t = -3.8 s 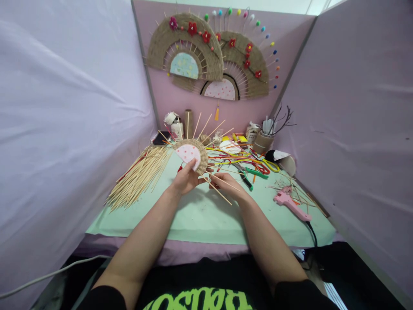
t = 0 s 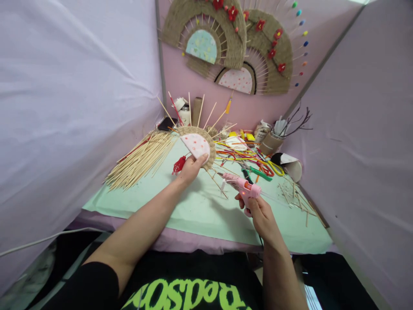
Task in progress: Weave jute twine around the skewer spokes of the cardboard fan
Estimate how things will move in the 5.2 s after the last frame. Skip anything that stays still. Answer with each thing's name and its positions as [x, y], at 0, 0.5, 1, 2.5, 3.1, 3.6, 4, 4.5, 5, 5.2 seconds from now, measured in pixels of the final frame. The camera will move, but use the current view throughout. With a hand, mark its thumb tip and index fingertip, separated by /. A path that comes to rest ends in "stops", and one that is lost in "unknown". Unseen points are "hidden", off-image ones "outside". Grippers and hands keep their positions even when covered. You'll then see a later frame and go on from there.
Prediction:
cardboard fan with skewer spokes: [197, 146] [197, 146] [197, 145] [189, 144] [191, 145] [192, 146] [192, 146] [191, 145] [189, 145] [184, 144]
pink hot glue gun: [244, 188] [243, 188] [244, 188] [289, 197] [290, 205] stops
strand of jute twine: [221, 172] [221, 172] [221, 172] [221, 172] [212, 167] [212, 171] [211, 170] [210, 170] [208, 168] [210, 165]
left hand: [206, 154]/[208, 152] [205, 154]/[207, 152] [205, 154]/[207, 151] [198, 147]/[201, 146] [198, 147]/[202, 148] [200, 149]/[203, 151] [200, 149]/[202, 151] [199, 149]/[200, 152] [198, 148]/[198, 150] [193, 145]/[194, 148]
right hand: [248, 196]/[238, 199] [248, 195]/[238, 200] [248, 195]/[238, 200] [287, 199]/[289, 198] [217, 166]/[213, 160] [215, 166]/[213, 167] [215, 166]/[214, 167] [212, 168]/[214, 170] [213, 168]/[212, 169] [223, 160]/[218, 157]

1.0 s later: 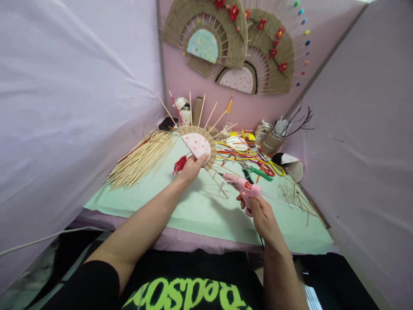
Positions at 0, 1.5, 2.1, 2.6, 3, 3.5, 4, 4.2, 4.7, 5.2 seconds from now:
cardboard fan with skewer spokes: [198, 145] [190, 143] [192, 144] [193, 146] [192, 145] [192, 145] [190, 145] [185, 144] [184, 142] [191, 143]
pink hot glue gun: [245, 188] [290, 197] [291, 205] stops
strand of jute twine: [222, 172] [222, 172] [213, 167] [212, 170] [211, 170] [211, 170] [209, 168] stops
left hand: [206, 153]/[208, 151] [199, 146]/[202, 146] [198, 147]/[203, 148] [201, 149]/[204, 150] [201, 149]/[202, 151] [200, 148]/[201, 151] [198, 147]/[199, 150] [194, 145]/[194, 148] [197, 147]/[197, 149] [204, 152]/[205, 155]
right hand: [249, 195]/[239, 200] [288, 199]/[290, 198] [218, 166]/[213, 160] [216, 165]/[214, 166] [216, 165]/[215, 166] [213, 168]/[215, 170] [213, 168]/[213, 169] [224, 160]/[219, 157] [223, 160]/[223, 163] [216, 164]/[218, 169]

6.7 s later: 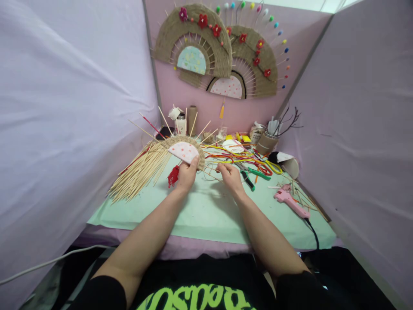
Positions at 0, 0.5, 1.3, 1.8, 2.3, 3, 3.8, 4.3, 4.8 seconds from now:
cardboard fan with skewer spokes: [186, 152] [186, 152] [192, 151] [201, 161] [208, 163] [209, 151] [196, 157] [194, 156] [199, 148]
pink hot glue gun: [290, 202] [290, 202] [290, 202] [290, 202] [290, 202] [290, 202] [294, 197] [255, 170] [250, 167]
strand of jute twine: [212, 171] [220, 167] [220, 165] [219, 170] [223, 170] [231, 179] [223, 181] [223, 181] hidden
left hand: [198, 155]/[200, 160] [194, 152]/[193, 155] [199, 154]/[200, 155] [201, 156]/[209, 166] [204, 173]/[209, 159] [210, 161]/[218, 147] [199, 162]/[205, 154] [196, 163]/[200, 153] [200, 156]/[205, 143]
right hand: [219, 163]/[216, 171] [242, 154]/[233, 161] [236, 155]/[231, 159] [229, 157]/[224, 158] [234, 155]/[229, 157] [246, 169]/[242, 165] [291, 196]/[292, 196] [260, 179]/[248, 172] [256, 176]/[237, 168]

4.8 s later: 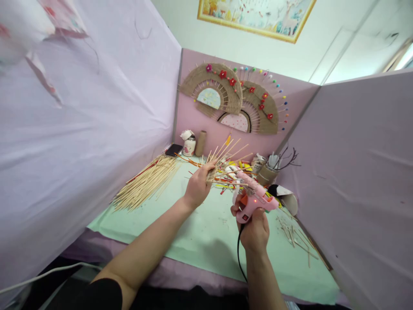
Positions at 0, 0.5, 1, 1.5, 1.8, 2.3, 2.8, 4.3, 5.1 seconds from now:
cardboard fan with skewer spokes: [210, 171] [209, 172] [209, 175] [209, 175] [209, 175] [209, 175] [209, 175] [203, 185] [202, 188]
pink hot glue gun: [256, 195] [249, 195] [247, 196] [247, 196] [247, 196] [247, 196] [247, 196] [286, 230] [290, 236]
strand of jute twine: [230, 208] [230, 208] [230, 208] [230, 208] [230, 208] [230, 208] [230, 208] [230, 208] [220, 205]
left hand: [210, 178]/[216, 167] [209, 178]/[216, 167] [210, 179]/[215, 167] [210, 179]/[216, 168] [210, 179]/[216, 168] [209, 180]/[215, 168] [209, 181]/[216, 169] [209, 192]/[218, 190] [208, 200]/[217, 198]
right hand: [260, 205]/[243, 195] [251, 204]/[236, 198] [248, 204]/[236, 199] [246, 205]/[235, 200] [246, 205]/[236, 200] [246, 205]/[235, 202] [246, 206]/[236, 202] [285, 232]/[292, 232] [223, 201]/[223, 209]

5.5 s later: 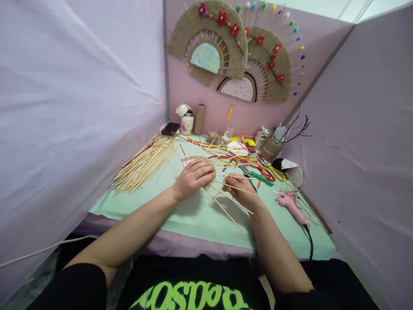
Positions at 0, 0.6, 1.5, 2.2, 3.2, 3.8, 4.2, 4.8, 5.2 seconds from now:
cardboard fan with skewer spokes: [201, 168] [202, 171] [203, 170] [201, 165] [187, 131] stops
strand of jute twine: [221, 185] [222, 185] [222, 183] [220, 170] [201, 128] stops
left hand: [209, 179]/[218, 176] [210, 182]/[219, 180] [210, 182]/[219, 181] [207, 169]/[215, 165] [195, 130]/[190, 135] [197, 131]/[189, 136] [198, 133]/[190, 137] [197, 131]/[190, 138] [194, 131]/[190, 137]
right hand: [226, 177]/[226, 182] [229, 178]/[227, 182] [231, 180]/[223, 182] [226, 167]/[221, 166] [202, 123]/[197, 128] [203, 125]/[197, 128] [203, 125]/[198, 130] [202, 129]/[197, 128] [200, 131]/[197, 128]

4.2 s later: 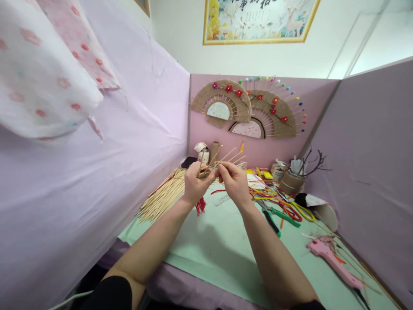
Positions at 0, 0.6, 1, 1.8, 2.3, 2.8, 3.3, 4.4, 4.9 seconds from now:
cardboard fan with skewer spokes: [207, 169] [206, 170] [207, 170] [208, 173] [215, 190] [214, 202] [208, 201] [214, 208] [214, 207]
strand of jute twine: [218, 169] [216, 169] [216, 169] [216, 171] [225, 191] [231, 212] [245, 220] [239, 223] [248, 223]
left hand: [215, 170]/[208, 173] [214, 169]/[208, 173] [212, 169]/[208, 173] [214, 174]/[211, 177] [223, 192]/[221, 192] [223, 209]/[227, 209] [217, 209]/[222, 211] [224, 222]/[228, 226] [224, 221]/[226, 226]
right hand: [219, 165]/[215, 168] [218, 168]/[214, 166] [217, 169]/[214, 166] [218, 172]/[214, 168] [229, 191]/[226, 187] [232, 213]/[232, 204] [252, 222]/[258, 213] [242, 217]/[244, 218] [258, 219]/[254, 219]

